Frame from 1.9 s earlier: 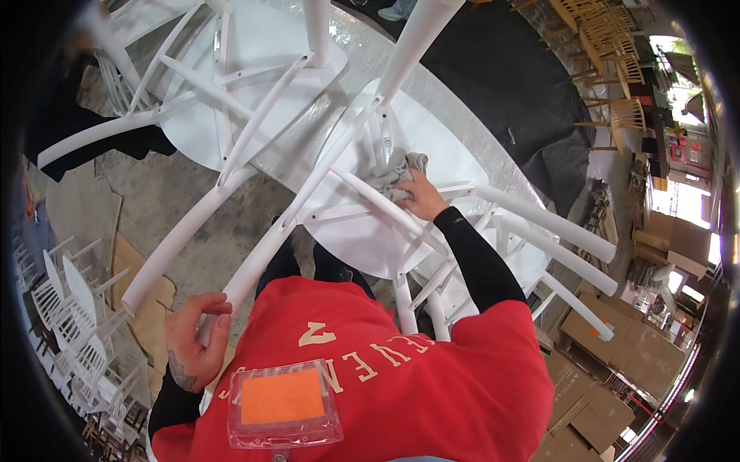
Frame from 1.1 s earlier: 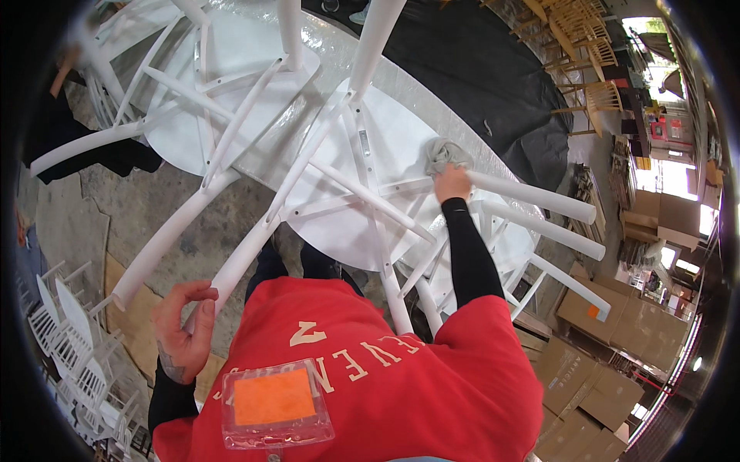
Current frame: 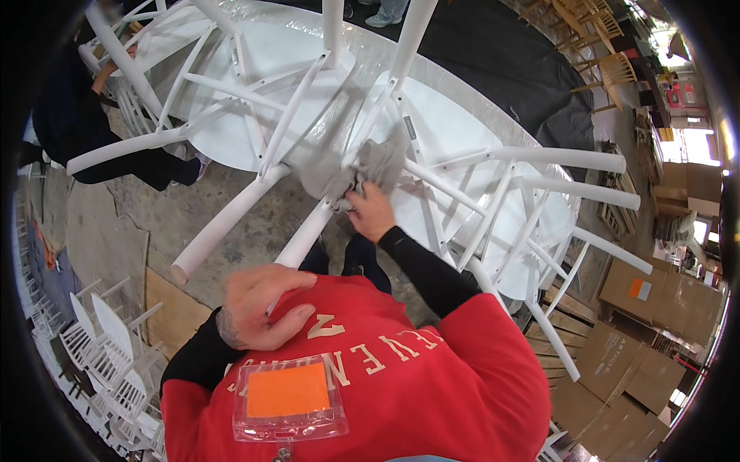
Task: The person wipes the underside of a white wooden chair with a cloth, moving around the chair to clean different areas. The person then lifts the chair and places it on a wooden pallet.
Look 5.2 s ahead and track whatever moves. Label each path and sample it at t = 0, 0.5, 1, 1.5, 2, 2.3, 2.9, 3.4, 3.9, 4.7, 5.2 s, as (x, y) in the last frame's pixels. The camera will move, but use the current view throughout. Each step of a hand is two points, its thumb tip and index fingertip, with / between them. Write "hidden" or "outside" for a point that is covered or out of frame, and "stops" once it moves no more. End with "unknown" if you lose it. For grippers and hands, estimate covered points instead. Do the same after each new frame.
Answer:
grey cloth: (353, 167) (371, 183) (436, 185) (443, 230) (369, 214) (410, 194) (394, 276) (468, 172) (428, 200) (289, 168) (255, 193)
left hand: (306, 308)/(306, 281) (306, 297)/(312, 279) (294, 291)/(300, 280) (298, 292)/(305, 281) (291, 286)/(300, 278) (293, 289)/(302, 279) (305, 296)/(313, 282) (293, 295)/(299, 283) (314, 275)/(315, 259) (205, 281)/(185, 267) (193, 248)/(170, 188)
right hand: (350, 209)/(349, 193) (354, 202)/(361, 187) (417, 197)/(432, 185) (428, 238)/(443, 222) (352, 228)/(352, 215) (382, 204)/(392, 190) (406, 265)/(420, 254) (465, 173)/(479, 167) (426, 218)/(437, 205) (299, 154)/(285, 149) (257, 213)/(234, 189)

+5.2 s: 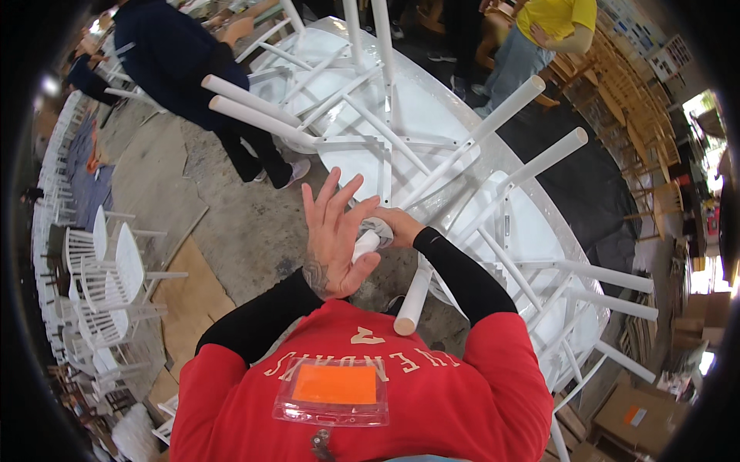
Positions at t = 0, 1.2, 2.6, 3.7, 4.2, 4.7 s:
grey cloth: (377, 231) (389, 202) (513, 102) (503, 113) (541, 134) (522, 116)
left hand: (378, 251)/(367, 195) (307, 201)/(307, 155) (237, 132)/(236, 121) (238, 120)/(242, 111) (238, 117)/(241, 108) (231, 122)/(235, 114)
right hand: (372, 248)/(360, 220) (402, 209)/(394, 191) (511, 105)/(531, 117) (542, 113)/(539, 107) (519, 127)/(539, 139) (501, 111)/(531, 123)

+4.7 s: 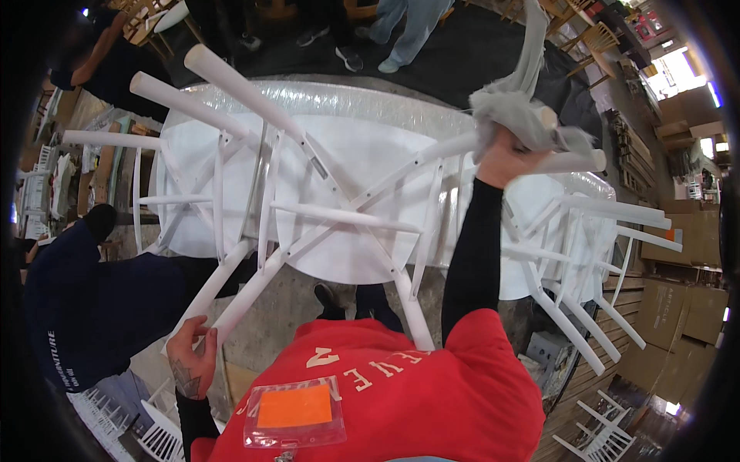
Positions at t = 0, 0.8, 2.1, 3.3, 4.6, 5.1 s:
grey cloth: (518, 113) (418, 257) (345, 191) (290, 130) (288, 119) (286, 121)
right hand: (490, 117)/(530, 117) (438, 228)/(438, 226) (293, 206)/(302, 182) (270, 171)/(284, 153) (280, 120)/(289, 95) (277, 122)/(279, 100)

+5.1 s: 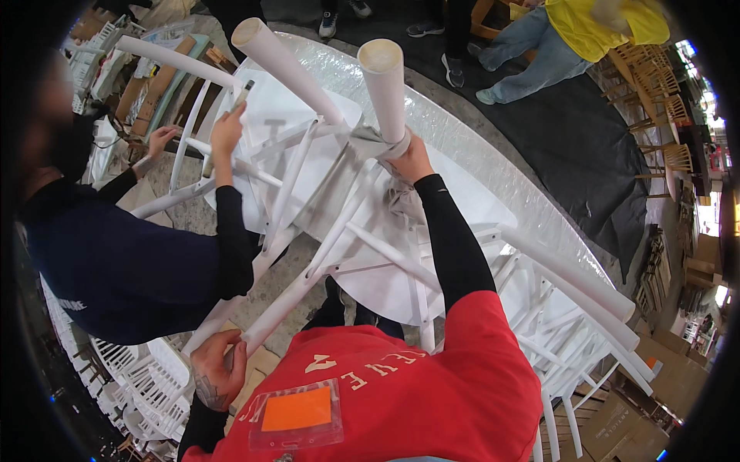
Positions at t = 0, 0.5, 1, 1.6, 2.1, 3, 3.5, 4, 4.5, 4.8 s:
grey cloth: (382, 148) (375, 175) (430, 214) (407, 201) (402, 166) (376, 244) (410, 226) (418, 262) (421, 263) (318, 304)
left hand: (239, 346)/(236, 337) (232, 342)/(231, 335) (253, 353)/(244, 338) (255, 358)/(243, 339) (248, 357)/(242, 337) (258, 361)/(248, 344) (258, 356)/(249, 339) (261, 351)/(255, 336) (262, 354)/(256, 340) (257, 350)/(253, 337)
right hand: (371, 145)/(381, 120) (388, 160)/(391, 138) (451, 214)/(452, 213) (407, 219)/(399, 207) (412, 181)/(397, 170) (393, 278)/(384, 259) (396, 252)/(398, 237) (412, 281)/(426, 268) (387, 285)/(392, 275) (334, 304)/(326, 292)

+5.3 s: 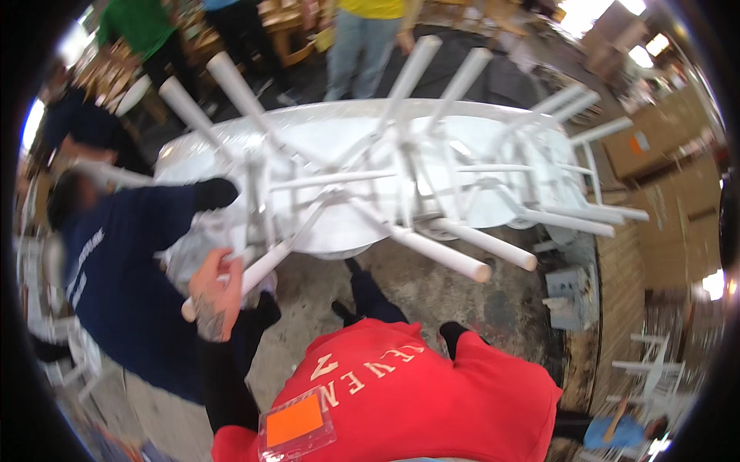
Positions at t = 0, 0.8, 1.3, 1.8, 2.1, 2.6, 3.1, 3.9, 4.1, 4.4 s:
grey cloth: (358, 296) (453, 305) (515, 255) (493, 189) (484, 190) stops
white wooden chair: (549, 171) (549, 171) (549, 171) (549, 171) (549, 171) (549, 171) (549, 171) (572, 156) (571, 159) (572, 147)
left hand: (234, 261)/(228, 252) (465, 319)/(461, 297) (522, 254)/(511, 239) (501, 198)/(492, 170) (551, 228)/(557, 199) (573, 221)/(572, 221) (586, 235)/(570, 220) (662, 169)/(655, 161) (656, 165)/(651, 150) (566, 210)/(551, 212)
right hand: (436, 329)/(441, 329) (468, 310)/(456, 292) (549, 315)/(540, 301) (556, 313)/(551, 313) (529, 359)/(523, 364) (575, 299)/(572, 297) (571, 258)/(566, 253) (614, 184)/(615, 170) (629, 169)/(628, 165) (639, 145)/(638, 147)

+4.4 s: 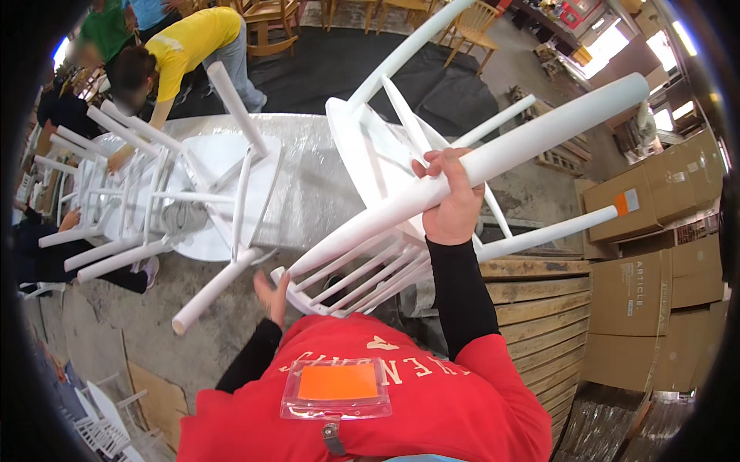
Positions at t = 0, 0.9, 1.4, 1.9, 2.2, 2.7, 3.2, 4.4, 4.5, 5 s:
white wooden chair: (393, 173) (419, 171) (420, 164) (429, 175) (446, 186) (578, 291) (628, 373) (604, 399) stops
left hand: (289, 268)/(270, 262) (285, 252)/(288, 259) (285, 242)/(289, 249) (292, 246)/(295, 253) (292, 244)/(291, 249) (435, 194)/(424, 167) (661, 358)/(667, 335) (492, 367)/(484, 359) (484, 380)/(476, 373) outside
right hand: (446, 157)/(447, 163) (494, 163)/(479, 156) (525, 197)/(505, 194) (480, 151)/(486, 155) (509, 180)/(509, 174) (610, 325)/(610, 318) (581, 381)/(578, 374) (460, 351)/(455, 348) (405, 336)/(403, 332) (371, 323)/(372, 316)

